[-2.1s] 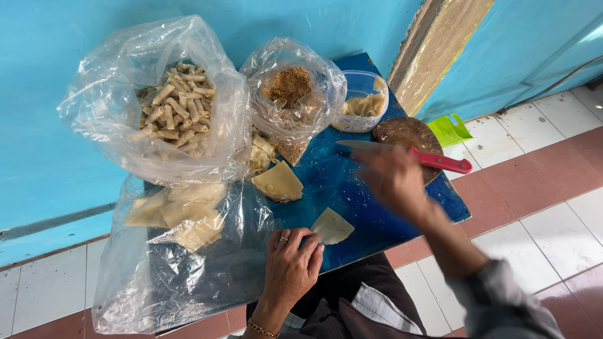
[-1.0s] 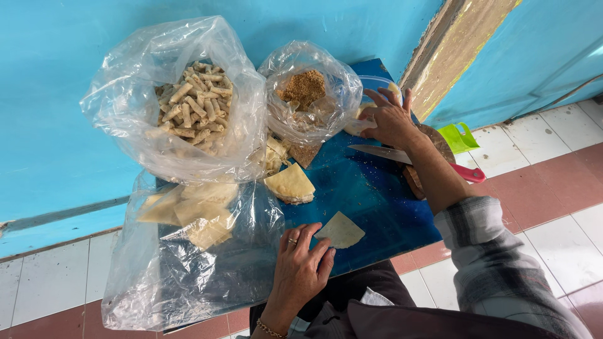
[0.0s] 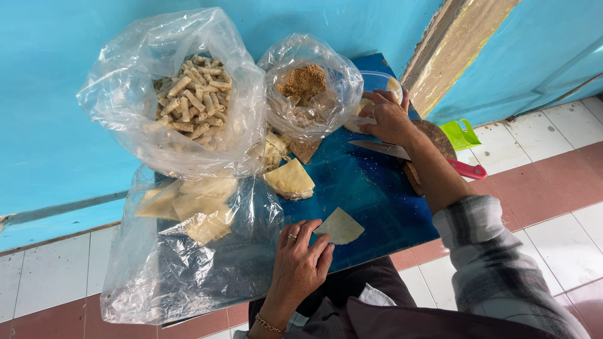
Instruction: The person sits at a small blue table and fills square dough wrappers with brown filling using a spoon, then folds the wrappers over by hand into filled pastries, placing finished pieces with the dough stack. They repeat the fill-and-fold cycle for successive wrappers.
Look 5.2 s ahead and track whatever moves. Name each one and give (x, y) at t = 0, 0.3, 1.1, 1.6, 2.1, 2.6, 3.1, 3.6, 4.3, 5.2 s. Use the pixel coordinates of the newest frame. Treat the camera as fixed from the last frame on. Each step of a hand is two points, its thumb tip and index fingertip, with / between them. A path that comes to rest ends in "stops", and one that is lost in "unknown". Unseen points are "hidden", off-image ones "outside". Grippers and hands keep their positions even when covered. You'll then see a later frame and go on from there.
small pale plastic spoon: hidden hidden hidden hidden hidden hidden hidden (305, 93) (346, 220) (347, 221)
left hand: (331, 247)/(325, 239) (332, 248)/(328, 237) (333, 246)/(329, 235) (333, 248)/(330, 236) (335, 247)/(331, 240) (338, 247)/(334, 240) (324, 232)/(320, 223) (321, 228)/(316, 228) (323, 218)/(318, 208) (322, 227)/(318, 216)
right hand: (362, 133)/(360, 119) (375, 148)/(365, 127) (368, 217)/(339, 213) (349, 203)/(327, 201) (322, 105)/(316, 97) (300, 107)/(298, 101) (307, 94)/(305, 97) (327, 91)/(319, 91) (368, 212)/(359, 210) (379, 223)/(361, 214)

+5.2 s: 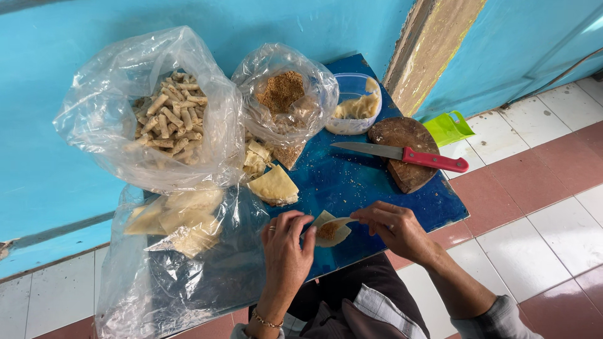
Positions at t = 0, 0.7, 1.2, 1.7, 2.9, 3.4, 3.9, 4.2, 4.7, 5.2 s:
pale dough wrapper: (330, 230) (334, 229) (328, 228) (327, 228) (324, 219) stops
small pale plastic spoon: (338, 223) (285, 101) (289, 112) stops
left hand: (315, 230)/(310, 220) (317, 234)/(312, 236) (313, 240)/(308, 226) (324, 235)/(320, 217) (321, 224)/(316, 215) (319, 223)/(319, 223) (317, 227)/(317, 221) stops
right hand: (373, 222)/(354, 215) (286, 98)/(286, 93) (348, 233)/(353, 225) (337, 236)/(340, 224) (330, 238)/(330, 226) (324, 224)/(327, 219) (326, 221)/(327, 217) (326, 225)/(327, 220) (325, 226)/(327, 219) (331, 225)/(327, 213)

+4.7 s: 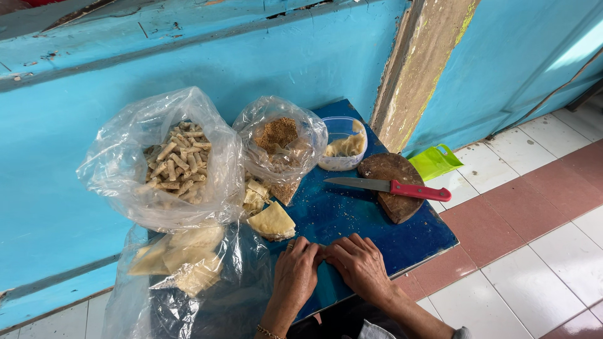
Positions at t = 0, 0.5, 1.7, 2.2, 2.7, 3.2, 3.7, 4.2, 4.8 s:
pale dough wrapper: (321, 250) (322, 251) (217, 134) hidden hidden hidden hidden hidden hidden
left hand: (320, 256)/(319, 253) (318, 255)/(316, 253) (275, 240)/(293, 238) (246, 239)/(254, 229) (255, 235)/(263, 228) (266, 236)/(260, 225) (268, 235)/(261, 222) (289, 239)/(281, 215) (283, 238)/(276, 220)
right hand: (326, 260)/(326, 253) (331, 259)/(327, 247) (228, 157)/(221, 140) (281, 229)/(282, 219) (283, 218)/(283, 214) (281, 229)/(283, 218) (279, 215)/(279, 210) (285, 206)/(278, 197) (276, 214)/(280, 205)

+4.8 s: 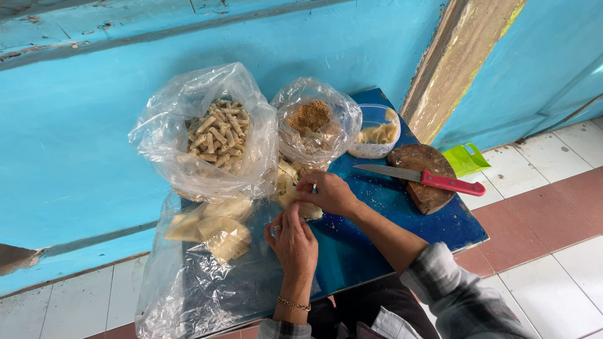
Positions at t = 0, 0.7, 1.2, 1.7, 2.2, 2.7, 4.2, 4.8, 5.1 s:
pale dough wrapper: (300, 195) (329, 171) (319, 221) (339, 254) (345, 250) (328, 244) (323, 245) stops
left hand: (304, 221)/(298, 202) (299, 221)/(296, 210) (319, 233)/(322, 222) (326, 253)/(335, 249) (336, 257)/(334, 249) (325, 249)/(327, 238) (323, 258)/(321, 247) (320, 256)/(317, 245) (325, 259)/(314, 239)
right hand: (299, 197)/(302, 189) (335, 168)/(335, 165) (331, 238)/(326, 222) (352, 247)/(348, 241) (363, 244)/(360, 238) (345, 257)/(348, 242) (338, 255)/(340, 247) (334, 263)/(334, 246) (335, 263)/(335, 245)

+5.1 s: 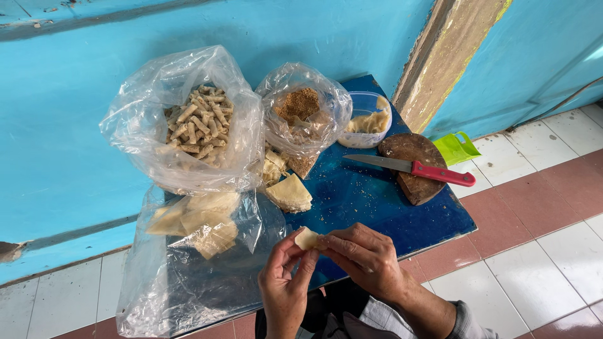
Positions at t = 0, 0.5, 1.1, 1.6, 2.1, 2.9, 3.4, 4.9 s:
pale dough wrapper: (308, 239) (306, 242) (308, 245) (306, 243) (317, 250) (309, 249) (314, 231) (343, 230)
pale dough wrapper piece: hidden hidden hidden (328, 262) (323, 232) (299, 165) hidden hidden
left hand: (314, 251)/(304, 231) (316, 254)/(293, 221) (316, 255)/(301, 223) (306, 249)/(303, 225) (325, 254)/(311, 218) (303, 243)/(302, 225) (307, 237)/(297, 215) (326, 256)/(325, 246)
right hand: (324, 255)/(324, 238) (323, 256)/(323, 238) (320, 254)/(322, 244) (330, 240)/(323, 240) (327, 255)/(321, 243) (306, 166)/(304, 160) (332, 232)/(318, 221) (354, 257)/(339, 243)

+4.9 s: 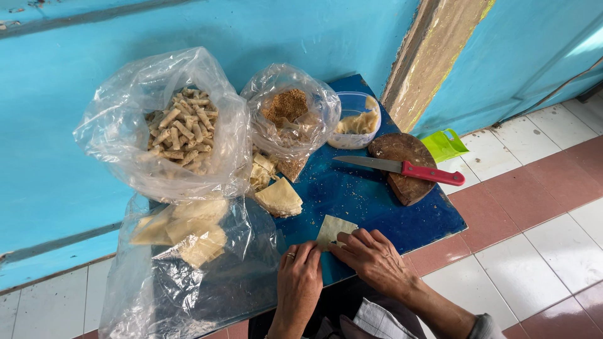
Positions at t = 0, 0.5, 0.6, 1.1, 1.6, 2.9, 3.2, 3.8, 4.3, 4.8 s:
small pale plastic spoon: hidden hidden hidden hidden hidden (309, 137) (343, 204) (344, 220) stops
left hand: (319, 259)/(318, 248) (320, 254)/(320, 246) (321, 254)/(321, 244) (324, 251)/(327, 241) (328, 253)/(328, 243) (320, 249)/(321, 240) (316, 246)/(315, 234) (331, 231)/(321, 213) (332, 237)/(325, 218) (314, 252)/(306, 242)
right hand: (347, 259)/(332, 245) (351, 239)/(340, 233) (352, 245)/(340, 237) (324, 141)/(322, 135) (295, 122)/(293, 111) (332, 139)/(328, 142) (364, 198)/(361, 195) (363, 214)/(353, 209) (365, 220)/(352, 210) (365, 219)/(353, 210)

